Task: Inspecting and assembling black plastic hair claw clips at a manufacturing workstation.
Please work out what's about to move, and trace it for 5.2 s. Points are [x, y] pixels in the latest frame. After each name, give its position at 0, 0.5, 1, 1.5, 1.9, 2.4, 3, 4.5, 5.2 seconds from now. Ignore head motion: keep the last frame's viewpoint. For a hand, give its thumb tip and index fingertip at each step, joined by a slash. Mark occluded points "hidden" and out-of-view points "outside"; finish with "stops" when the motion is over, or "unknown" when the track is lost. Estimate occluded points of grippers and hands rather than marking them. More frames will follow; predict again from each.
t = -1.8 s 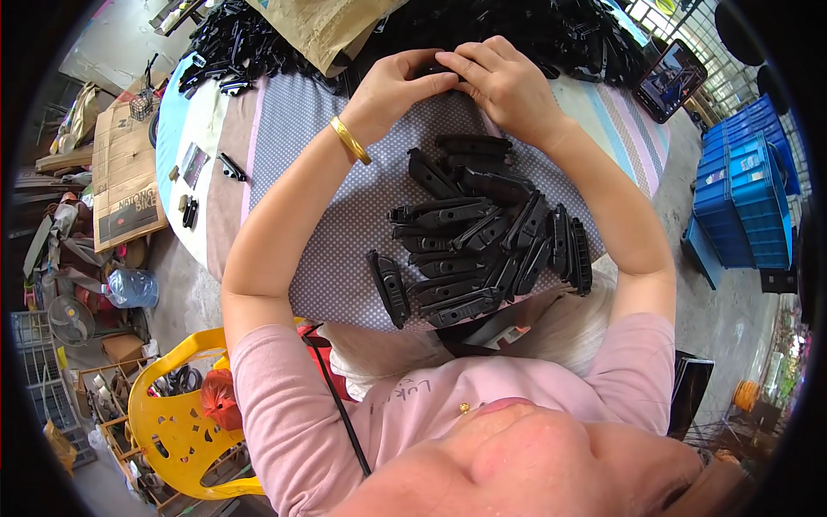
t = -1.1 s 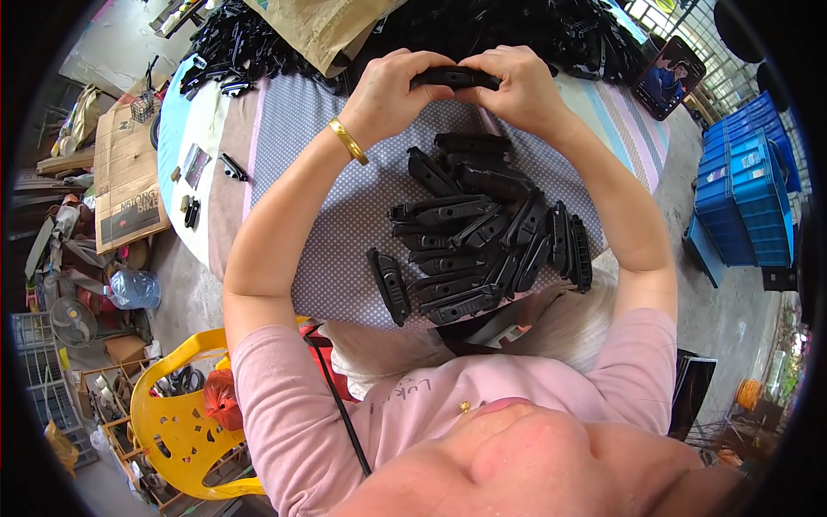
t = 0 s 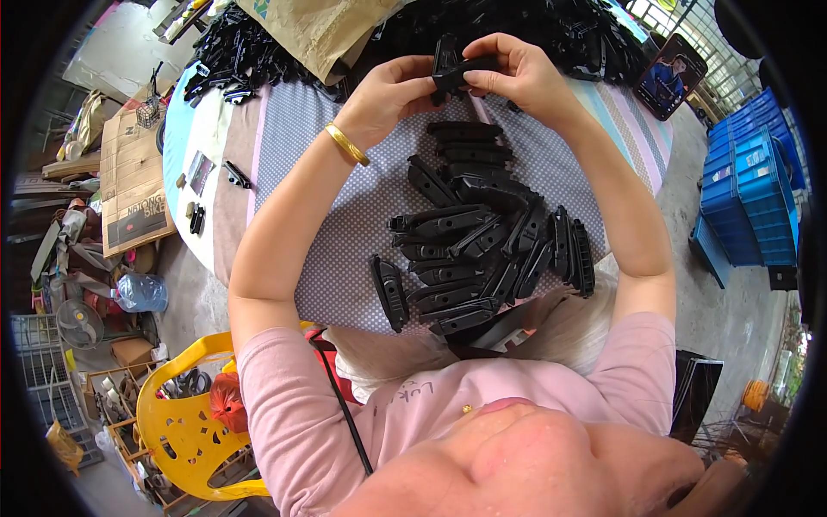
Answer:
black plastic hair clip: [452, 74] [433, 63] [445, 67] [451, 66] [433, 148] stops
black plastic hair clip: hidden hidden hidden hidden hidden hidden [440, 66] [469, 107] [476, 135]
left hand: [433, 78]/[437, 66] [445, 86]/[434, 55] [442, 78]/[437, 51] [448, 80]/[449, 52] [461, 96]/[461, 83] [429, 97]/[423, 70] [437, 88]/[433, 43] [455, 108]/[457, 92] [362, 94]/[350, 74]
right hand: [469, 76]/[464, 53] [456, 77]/[451, 62] [457, 82]/[461, 54] [461, 91]/[460, 77] [476, 78]/[482, 58] [483, 89]/[491, 74] [450, 96]/[465, 80] [481, 59]/[470, 45] [475, 81]/[470, 52]

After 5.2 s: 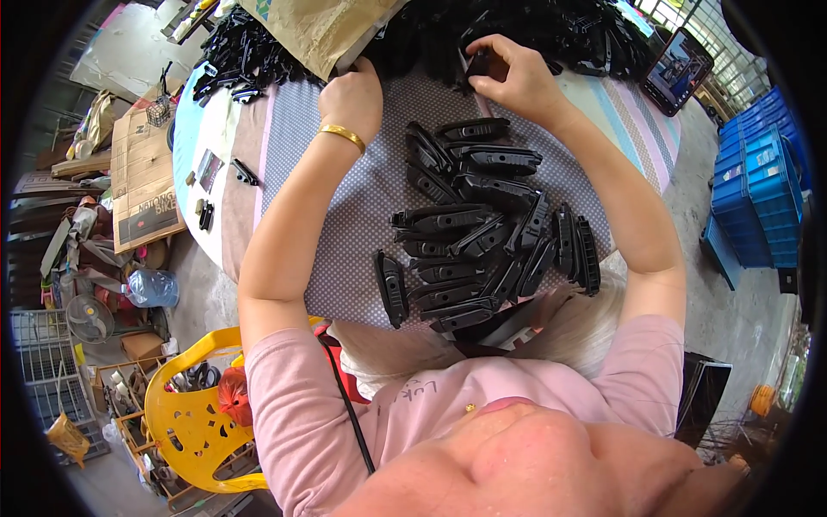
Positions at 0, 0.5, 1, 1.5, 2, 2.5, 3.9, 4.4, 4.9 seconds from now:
black plastic hair clip: [481, 63] [442, 63] [457, 69] [461, 68] [450, 127] [450, 127] hidden hidden hidden
black plastic hair clip: hidden hidden hidden hidden hidden [471, 53] [442, 66] [439, 64] [447, 67]
left hand: [366, 92]/[354, 73] [435, 82]/[436, 56] [443, 77]/[437, 56] [449, 83]/[447, 53] [450, 105]/[442, 101] [422, 73]/[426, 49] [450, 86]/[425, 44] [442, 79]/[424, 42] [446, 75]/[444, 51]
right hand: [477, 78]/[472, 49] [462, 77]/[463, 53] [463, 83]/[467, 56] [465, 96]/[463, 68] [499, 73]/[512, 59] [484, 64]/[486, 51] [461, 69]/[442, 54] [462, 70]/[450, 49] [462, 95]/[459, 66]

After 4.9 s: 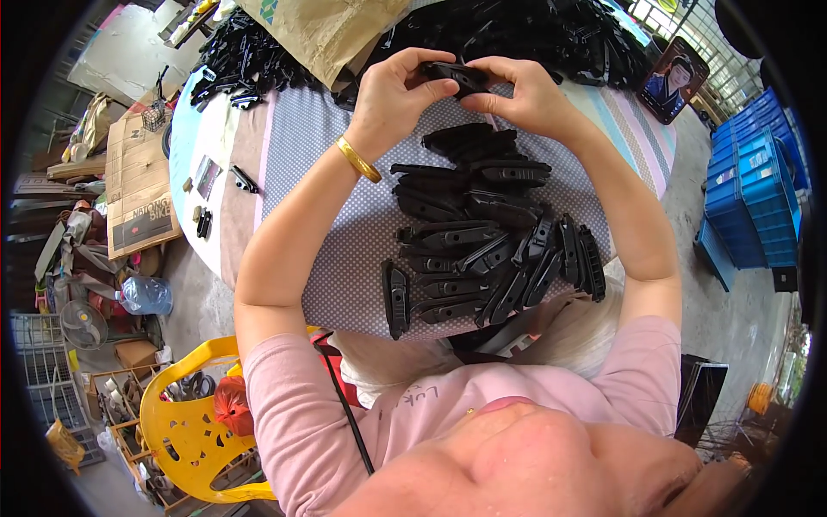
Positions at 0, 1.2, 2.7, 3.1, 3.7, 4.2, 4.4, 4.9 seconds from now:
black plastic hair clip: [452, 76] [458, 135] [458, 135] [458, 135] hidden hidden hidden hidden
black plastic hair clip: hidden [481, 58] [464, 71] [462, 72] [458, 125] [458, 125] [458, 125] hidden
black plastic hair clip: hidden hidden hidden hidden [503, 73] [476, 78] [463, 74] [454, 70]
left hand: [453, 85]/[451, 60] [434, 73]/[440, 58] [450, 74]/[444, 56] [455, 80]/[449, 56] [452, 90]/[446, 74] [422, 66]/[417, 50] [415, 72]/[417, 52] [445, 81]/[457, 65]
right hand: [468, 105]/[464, 75] [493, 66]/[486, 39] [469, 94]/[468, 57] [473, 98]/[472, 78] [507, 87]/[512, 66] [490, 87]/[488, 76] [477, 82]/[471, 70] [472, 80]/[462, 65]

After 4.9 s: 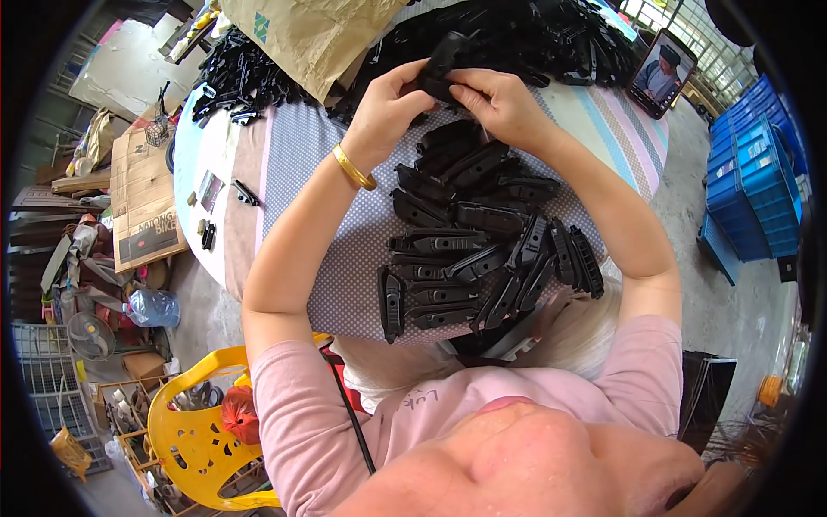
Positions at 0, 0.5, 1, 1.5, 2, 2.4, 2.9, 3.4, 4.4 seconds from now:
black plastic hair clip: [439, 80] [452, 64] [446, 74] [438, 80] [445, 74] [475, 183] [459, 188] stops
black plastic hair clip: hidden hidden hidden hidden hidden hidden [499, 64] [446, 96] [459, 141]
left hand: [430, 91]/[441, 75] [430, 88]/[436, 60] [436, 88]/[429, 59] [445, 91]/[434, 71] [439, 87]/[435, 59] [456, 177]/[476, 151] [404, 103]/[405, 90] [426, 71]/[441, 85] [452, 158]/[459, 129]
right hand: [455, 89]/[446, 74] [468, 66]/[452, 56] [460, 73]/[443, 67] [458, 83]/[450, 69] [456, 105]/[453, 78] [522, 67]/[525, 51] [504, 78]/[501, 57] [459, 113]/[446, 85] [517, 79]/[509, 59]

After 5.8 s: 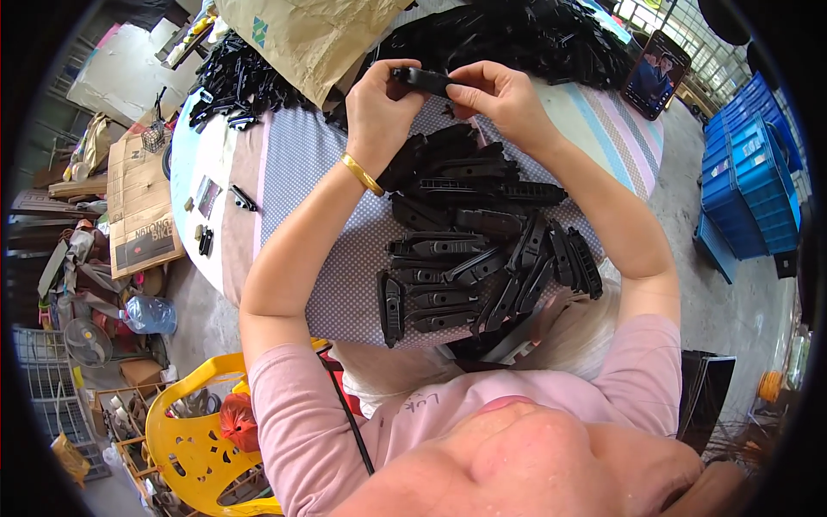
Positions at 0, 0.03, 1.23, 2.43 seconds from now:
black plastic hair clip: [424, 81] [425, 82] [423, 119] [426, 151]
left hand: [425, 92]/[415, 71] [425, 92]/[416, 71] [436, 133]/[444, 117] [412, 93]/[411, 76]
right hand: [451, 90]/[448, 82] [452, 91]/[449, 81] [540, 58]/[576, 42] [476, 76]/[490, 56]

